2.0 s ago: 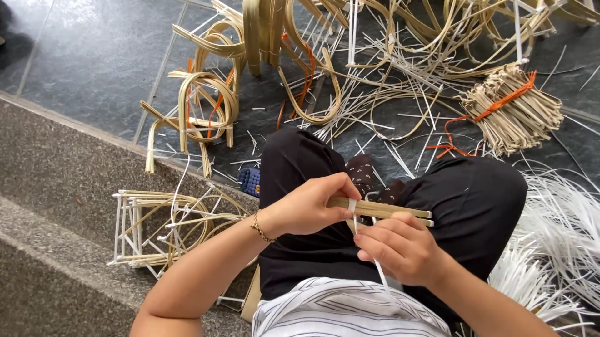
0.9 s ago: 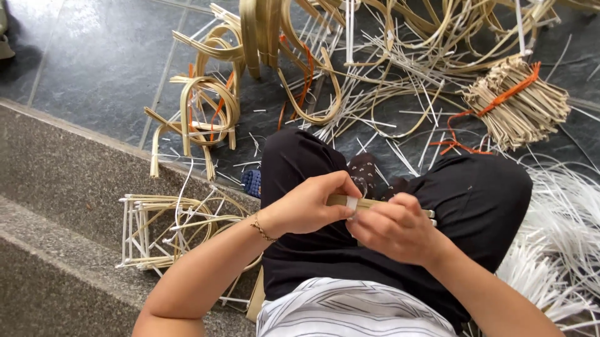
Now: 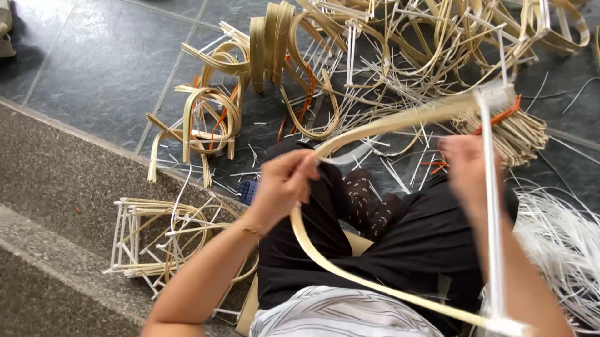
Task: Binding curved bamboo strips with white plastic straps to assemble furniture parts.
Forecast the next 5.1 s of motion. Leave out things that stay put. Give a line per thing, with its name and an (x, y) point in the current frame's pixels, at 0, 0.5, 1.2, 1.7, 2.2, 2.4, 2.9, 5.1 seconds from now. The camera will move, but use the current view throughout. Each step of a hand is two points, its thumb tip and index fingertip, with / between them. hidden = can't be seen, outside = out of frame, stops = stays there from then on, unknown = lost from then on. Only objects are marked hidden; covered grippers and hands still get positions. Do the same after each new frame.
bound U-shaped bamboo frame: (375, 187) (312, 139) (396, 159) (402, 163) (397, 164) (386, 156) (390, 153) (305, 131)
white plastic strap: (352, 155) (449, 180) (470, 184) (479, 172) (490, 173) (454, 188) (461, 185) (370, 257)
left hand: (316, 161)/(323, 156) (308, 177)/(315, 182) (352, 197)/(355, 204) (355, 197)/(357, 206) (356, 196)/(361, 204) (355, 195)/(360, 201) (352, 183)/(357, 189) (344, 180)/(359, 170)
right hand: (443, 142)/(435, 142) (513, 186)/(490, 179) (381, 175)/(383, 166) (371, 193)/(371, 180) (373, 200)/(373, 190) (369, 223)/(369, 217) (374, 235)/(366, 230) (498, 307)/(482, 291)

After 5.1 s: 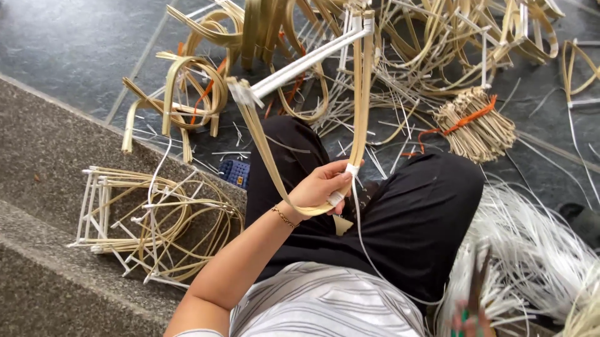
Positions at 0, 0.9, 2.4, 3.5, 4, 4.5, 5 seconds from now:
bound U-shaped bamboo frame: (314, 122) (351, 141) (339, 145) (382, 168) (358, 189) (358, 181) (350, 182)
white plastic strap: (367, 253) (358, 247) (379, 264) (583, 166) (445, 161) (393, 262) (452, 216)
green-handled scissors: (472, 304) (414, 270) hidden hidden hidden hidden hidden
left hand: (349, 175)/(364, 166) (366, 195)/(376, 182) (377, 205)/(379, 187) (312, 179)/(317, 180) (329, 200)/(311, 190) (347, 187)/(350, 167) (342, 190)/(346, 169)
right hand: (472, 308)/(457, 293) (425, 281)/(403, 276) unknown

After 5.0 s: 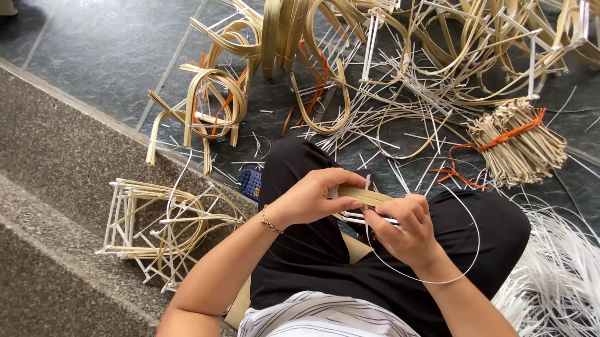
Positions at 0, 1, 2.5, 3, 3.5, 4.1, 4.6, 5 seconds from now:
bound U-shaped bamboo frame: (367, 199) (366, 205) (378, 210) (388, 216) (387, 209) (393, 208) (414, 177) (383, 151)
white plastic strap: (476, 243) (362, 204) (360, 270) (369, 158) (377, 271) (394, 141) (377, 193) (437, 156)
left hand: (358, 207)/(363, 185) (356, 214)/(364, 197) (358, 214)/(364, 198) (365, 221)/(375, 204) (366, 212)/(372, 198) (362, 209)/(379, 191) (351, 180)/(363, 189) (350, 188)/(354, 197)
right hand: (367, 216)/(365, 215) (380, 201)/(384, 198) (365, 240)/(367, 236) (371, 183)/(373, 200) (373, 233)/(371, 230) (390, 184)/(384, 187) (396, 208)/(389, 208) (430, 197)/(425, 187)

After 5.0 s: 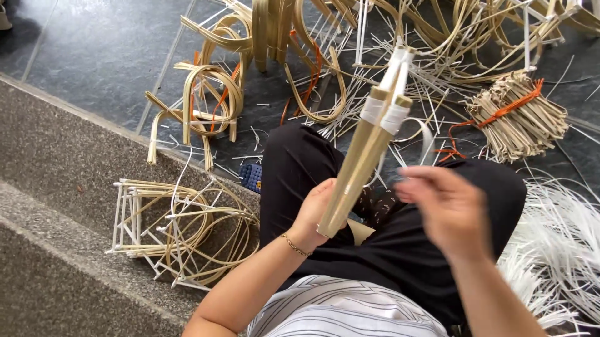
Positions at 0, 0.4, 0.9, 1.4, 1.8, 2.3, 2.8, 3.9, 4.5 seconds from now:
bound U-shaped bamboo frame: (370, 140) (392, 158) (402, 160) (387, 150) (392, 155) (388, 154) (396, 161) (331, 103) (303, 115)
white plastic strap: (425, 140) (364, 181) (375, 170) (407, 163) (371, 164) (364, 170) (378, 161) (393, 234) (370, 203)
left hand: (341, 182)/(345, 190) (350, 187)/(355, 195) (349, 186)/(357, 192) (351, 186)/(357, 191) (350, 185)/(356, 193) (351, 187)/(357, 194) (349, 186)/(357, 193) (351, 153)/(362, 154) (351, 163)/(363, 160)
right hand: (419, 183)/(413, 173) (364, 181)/(367, 174) (361, 182)/(363, 179) (364, 180)/(367, 178) (362, 185)/(364, 175) (361, 187)/(364, 180) (363, 178)/(369, 179) (458, 289)/(455, 284) (372, 237)/(368, 236)

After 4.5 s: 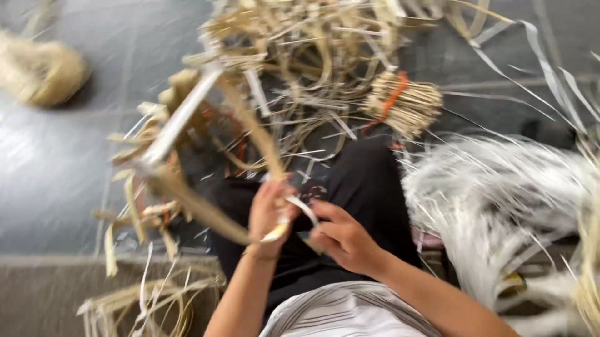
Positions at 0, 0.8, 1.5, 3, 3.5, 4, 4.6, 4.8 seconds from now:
bound U-shaped bamboo frame: (220, 159) (240, 163) (246, 194) hidden hidden hidden hidden hidden
white plastic strap: (304, 208) (370, 180) (368, 201) hidden hidden hidden hidden hidden
green-handled scissors: hidden (456, 294) (498, 299) hidden hidden hidden hidden hidden
pair of U-shaped bamboo frames with white crossbars: (169, 304) (169, 304) (169, 304) (169, 304) (151, 333) (128, 315) (298, 205) (304, 197)
left hand: (279, 181)/(290, 175) (305, 174)/(309, 170) (304, 188)/(300, 183) (119, 244)/(121, 241) (193, 286)/(186, 279) (127, 282)/(130, 279) (268, 198)/(260, 183) (267, 206)/(263, 190)
right hand: (316, 236)/(315, 237) (442, 319)/(456, 295) (474, 317)/(489, 293) unknown

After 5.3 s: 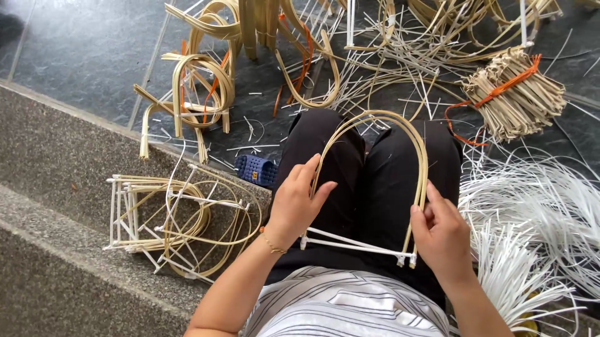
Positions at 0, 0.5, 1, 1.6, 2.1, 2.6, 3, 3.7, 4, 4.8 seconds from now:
pair of U-shaped bamboo frames with white crossbars: (366, 187) (368, 189) (373, 179) (383, 177) (377, 179) (379, 175) (379, 173) (382, 172) (388, 175) (404, 178)
left hand: (327, 183)/(318, 156) (324, 178)/(320, 155) (325, 169)/(323, 145) (329, 170)/(324, 145) (328, 165)/(323, 137) (330, 168)/(330, 143) (328, 166)/(329, 141) (331, 165)/(332, 140) (332, 164)/(334, 141) (341, 165)/(346, 141)
right hand: (416, 208)/(427, 183) (409, 214)/(424, 187) (413, 207)/(429, 178) (424, 211)/(448, 180) (416, 224)/(434, 189) (419, 213)/(437, 182) (418, 212)/(437, 181) (418, 213)/(439, 181) (421, 215)/(445, 182) (432, 222)/(449, 192)

